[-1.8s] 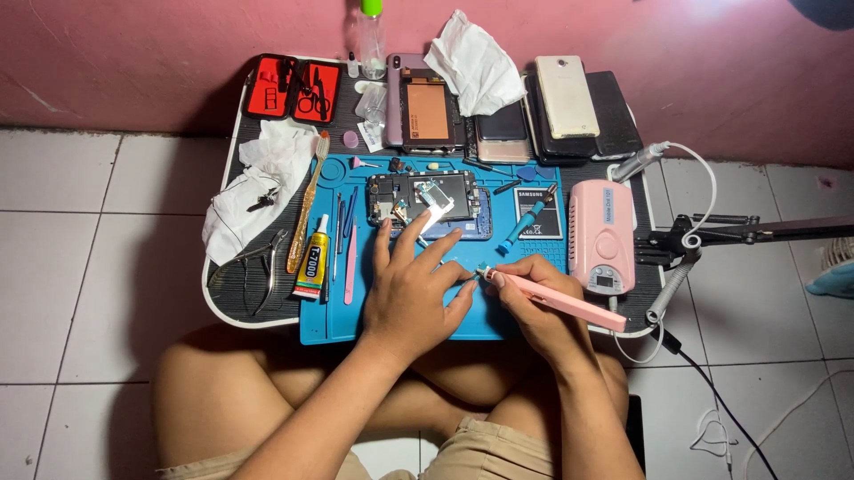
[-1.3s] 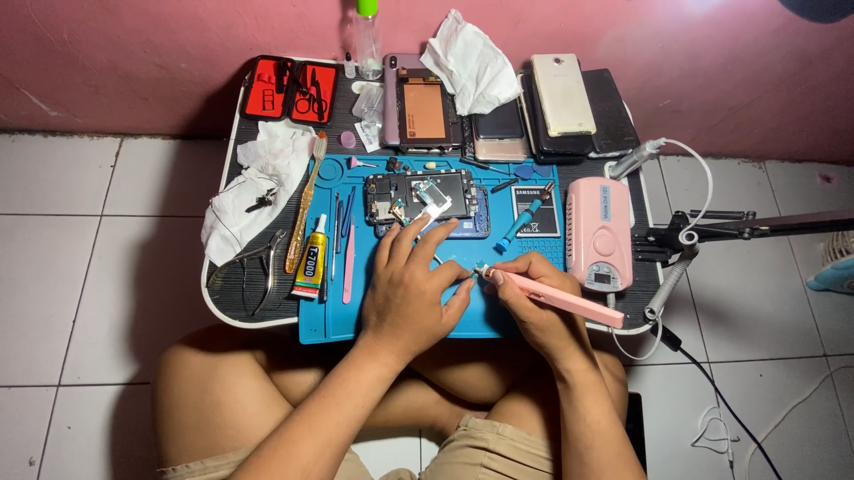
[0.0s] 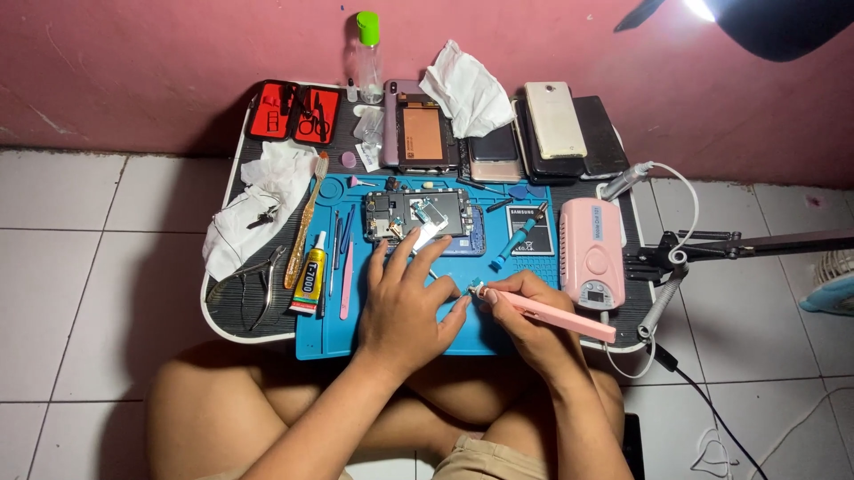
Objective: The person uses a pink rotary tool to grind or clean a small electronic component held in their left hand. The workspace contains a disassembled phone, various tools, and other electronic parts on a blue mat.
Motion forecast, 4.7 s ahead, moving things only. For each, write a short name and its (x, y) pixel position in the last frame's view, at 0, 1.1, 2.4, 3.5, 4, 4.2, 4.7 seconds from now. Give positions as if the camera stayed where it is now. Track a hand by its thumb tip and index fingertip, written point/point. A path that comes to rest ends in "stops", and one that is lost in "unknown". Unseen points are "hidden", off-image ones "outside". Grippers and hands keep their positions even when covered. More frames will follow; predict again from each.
pink rotary tool pen: (548, 313) (550, 313) (552, 299) (535, 346) (535, 352) (534, 352) (539, 357)
right hand: (484, 293)/(482, 289) (485, 294)/(484, 292) (495, 284)/(483, 279) (495, 325)/(495, 303) (490, 323)/(498, 308) (488, 323)/(494, 306) (511, 337)/(511, 317)

